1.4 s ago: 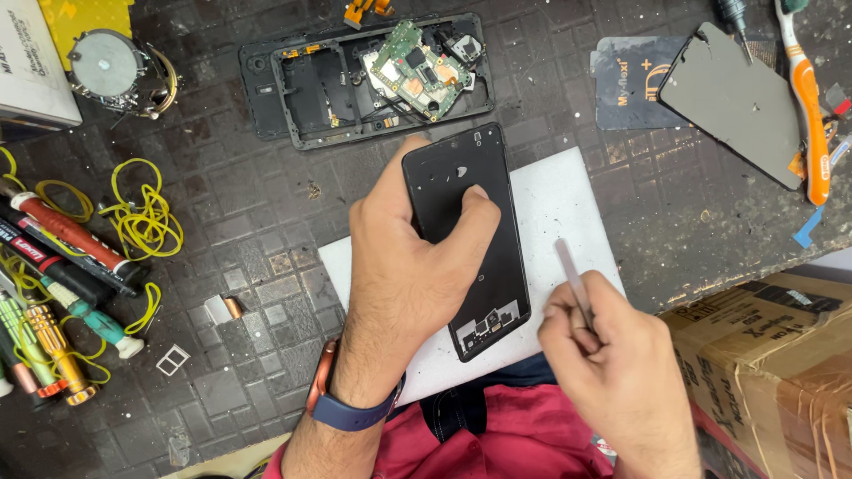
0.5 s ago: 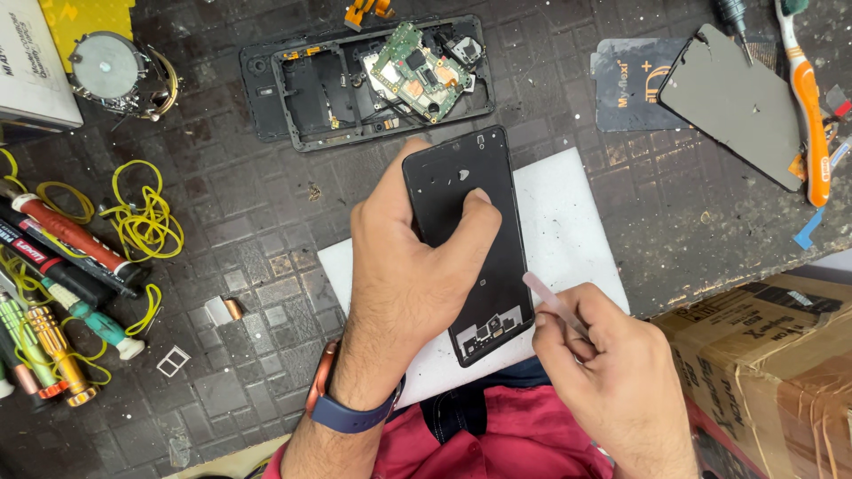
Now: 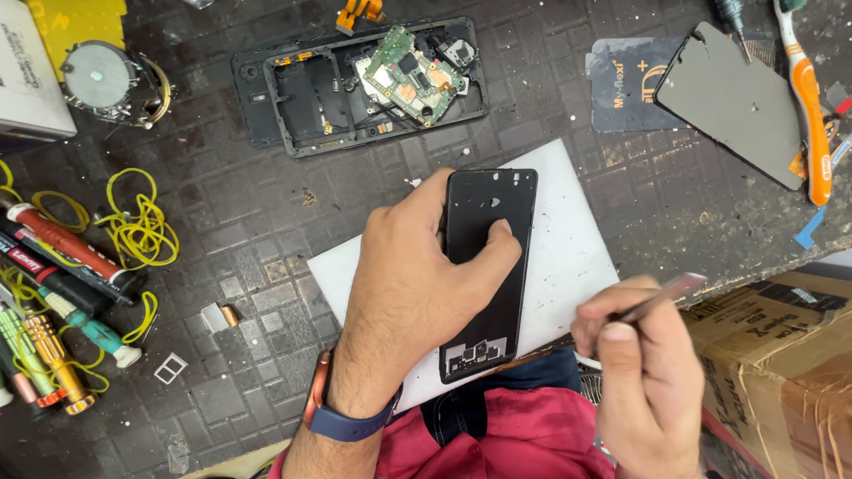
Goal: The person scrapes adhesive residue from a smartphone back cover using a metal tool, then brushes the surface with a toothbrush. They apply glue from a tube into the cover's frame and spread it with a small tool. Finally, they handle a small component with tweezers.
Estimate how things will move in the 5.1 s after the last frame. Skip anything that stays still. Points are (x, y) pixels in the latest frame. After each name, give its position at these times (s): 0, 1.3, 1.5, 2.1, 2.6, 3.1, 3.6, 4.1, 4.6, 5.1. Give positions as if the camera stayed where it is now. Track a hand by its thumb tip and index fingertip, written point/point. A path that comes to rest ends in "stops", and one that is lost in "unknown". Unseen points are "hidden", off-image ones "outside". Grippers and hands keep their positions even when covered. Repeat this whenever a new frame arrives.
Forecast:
black smartphone frame: (487, 275) (490, 275) (489, 275) (488, 275) (489, 274) (489, 275) (487, 274) (482, 286) (473, 285) (473, 286)
metal tweezers: (642, 307) (655, 262) (650, 265) (642, 286) (638, 292) (644, 275) (643, 273) (663, 272) (644, 269) (638, 276)
left hand: (504, 226)/(485, 210) (508, 231)/(473, 235) (505, 232)/(473, 235) (507, 231)/(480, 226) (505, 231)/(475, 234) (507, 233)/(479, 232) (506, 229)/(484, 218) (512, 252)/(493, 254) (508, 252)/(500, 235) (505, 252)/(494, 237)
right hand: (608, 319)/(589, 313) (585, 254)/(596, 256) (579, 255)/(588, 255) (575, 261)/(584, 259) (572, 259)/(584, 258) (574, 259)/(584, 257) (576, 253)/(582, 251) (599, 264)/(617, 258) (574, 262)/(586, 257) (565, 264)/(573, 261)

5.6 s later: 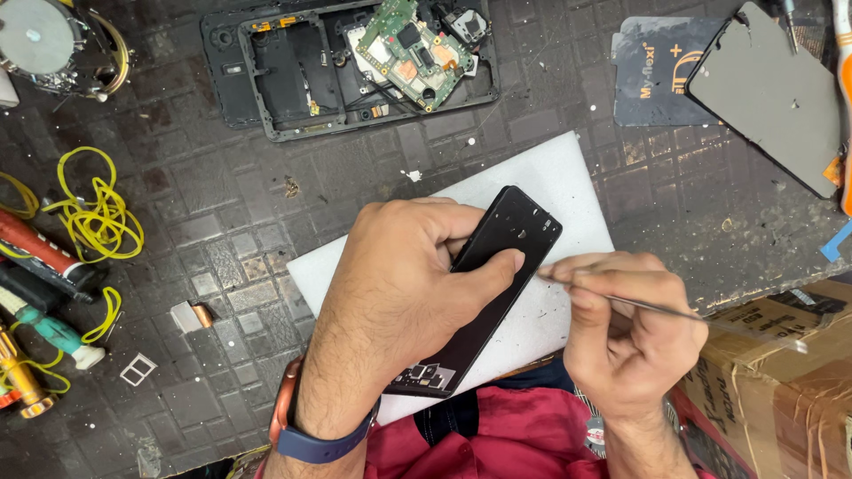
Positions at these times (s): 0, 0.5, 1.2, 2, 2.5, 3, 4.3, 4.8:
black smartphone frame: (475, 294) (475, 295) (472, 295) (476, 293) (479, 296) (480, 302) (478, 311) (469, 316)
metal tweezers: (671, 311) (667, 310) (657, 325) (683, 304) (733, 217) (710, 140) stops
orange and white toothbrush: (845, 77) (845, 77) (845, 77) (845, 77) (845, 77) outside (692, 322) (773, 260)
left hand: (513, 258)/(495, 247) (509, 263)/(493, 252) (513, 258)/(495, 250) (514, 259)/(491, 255) (499, 235)/(486, 162) (499, 244)/(489, 179) (537, 245)/(518, 198) (531, 253)/(508, 211)
right hand: (575, 275)/(585, 272) (567, 280)/(576, 281) (565, 284)/(575, 283) (583, 300)/(588, 296) (657, 249)/(690, 205) outside (684, 339)/(680, 334) (686, 321)/(679, 328)

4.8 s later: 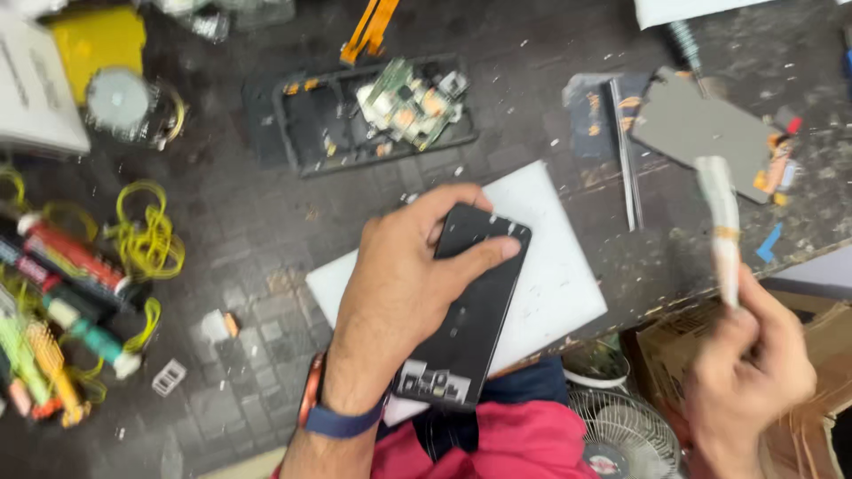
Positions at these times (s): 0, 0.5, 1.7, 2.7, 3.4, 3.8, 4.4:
black smartphone frame: (462, 307) (452, 320) (476, 297) (486, 348) (479, 355) (482, 360) (492, 318)
orange and white toothbrush: (726, 259) (695, 258) (642, 229) (741, 241) (671, 289) (671, 313) (570, 166)
left hand: (508, 251)/(489, 221) (505, 249)/(479, 216) (493, 235)/(476, 226) (539, 327)/(496, 304) (547, 335)/(491, 313) (550, 341)/(504, 320) (492, 235)/(484, 242)
right hand: (663, 322)/(658, 329) (690, 324)/(681, 305) (606, 293)/(647, 267) (646, 301)/(657, 263) (575, 315)/(592, 293) (583, 322)/(599, 295) (628, 265)/(680, 215)

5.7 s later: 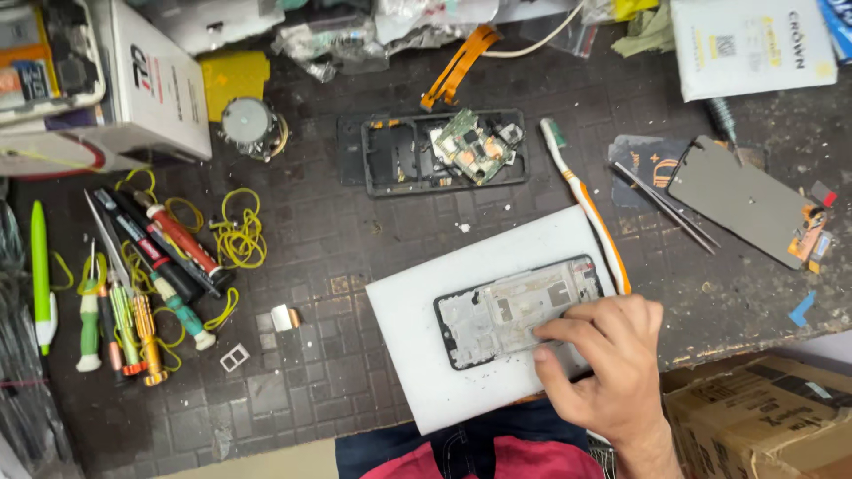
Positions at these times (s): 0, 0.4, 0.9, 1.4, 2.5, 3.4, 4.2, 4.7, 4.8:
orange and white toothbrush: (588, 206) (588, 206) (588, 206) (588, 206) (588, 206) (630, 166) (653, 148) stops
blue and white glue tube: (843, 24) (843, 24) (843, 24) (843, 24) (843, 24) (843, 24) (839, 132) (835, 226) (834, 249)
left hand: (396, 406)/(400, 384) (423, 383)/(409, 369) (433, 430)/(404, 420) (496, 431)/(454, 427) (408, 346)/(406, 316) (405, 346)/(414, 327) (404, 349)/(415, 325) (420, 348)/(412, 332) (427, 350)/(407, 335)
right hand: (542, 351)/(548, 334) (535, 347)/(551, 337) (533, 343)/(549, 334) (538, 334)/(555, 334) (533, 337)/(559, 350) (669, 238)/(685, 233) unknown

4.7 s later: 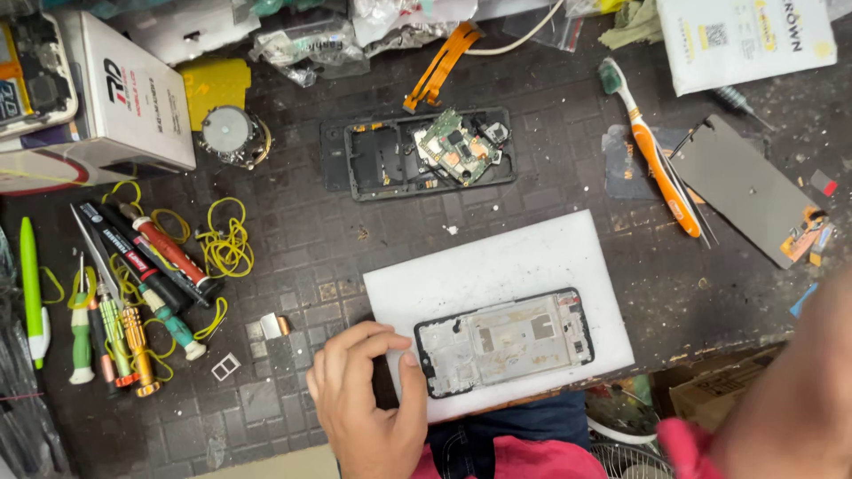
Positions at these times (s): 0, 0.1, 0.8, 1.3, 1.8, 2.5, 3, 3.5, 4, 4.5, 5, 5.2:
blue and white glue tube: (841, 244) (835, 272) (522, 370) (513, 369) (603, 332) (537, 301) (526, 298) (523, 302) (519, 301) (532, 298) (522, 329) (517, 323)
small white glue cap: hidden hidden (421, 395) (421, 393) (386, 385) (388, 361) (390, 357) (386, 357) (387, 356) (389, 355) (420, 362) (422, 361)
left hand: (409, 362)/(400, 346) (416, 364)/(395, 349) (436, 399)/(430, 380) (425, 390)/(421, 387) (379, 390)/(386, 385) (391, 370)/(385, 381) stops
right hand: outside outside/(796, 318) (499, 394)/(487, 352) (523, 378)/(490, 348) (638, 345)/(574, 314) (522, 320)/(510, 300) (509, 318)/(505, 303) (510, 319)/(507, 302) (517, 318)/(511, 302) (553, 320)/(544, 298) (553, 359)/(535, 334) (554, 351)/(533, 332)

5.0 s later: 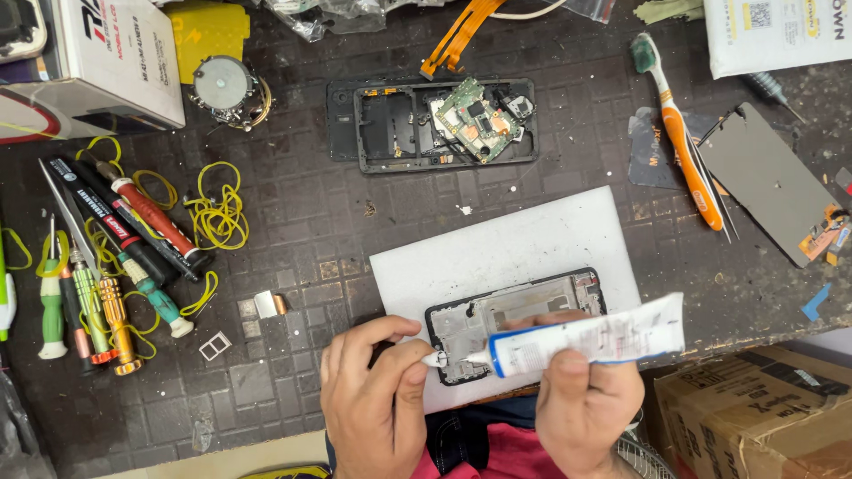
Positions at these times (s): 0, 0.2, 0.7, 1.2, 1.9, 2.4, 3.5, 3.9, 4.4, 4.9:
blue and white glue tube: (586, 341) (581, 334) (577, 330) (579, 331) (578, 331) (579, 332) (579, 324) (594, 333) (602, 323) (606, 321)
small white glue cap: (435, 359) (438, 359) (438, 357) (440, 358) (439, 360) (436, 358) (444, 368) (465, 396) (482, 377) (481, 372)
left hand: (425, 357)/(425, 349) (431, 357)/(427, 349) (434, 357)/(426, 347) (437, 357)/(426, 349) (438, 359)/(427, 351) (437, 357)/(426, 348) (448, 375)/(430, 357) (471, 399)/(449, 382) (479, 381)/(466, 371) (477, 377)/(465, 368)
right hand: (566, 353)/(545, 324) (567, 344)/(542, 321) (559, 338)/(530, 321) (558, 338)/(531, 322) (557, 343)/(535, 321) (559, 346)/(537, 320) (558, 337)/(536, 325) (589, 349)/(562, 330) (597, 335)/(578, 332) (599, 335)/(582, 334)

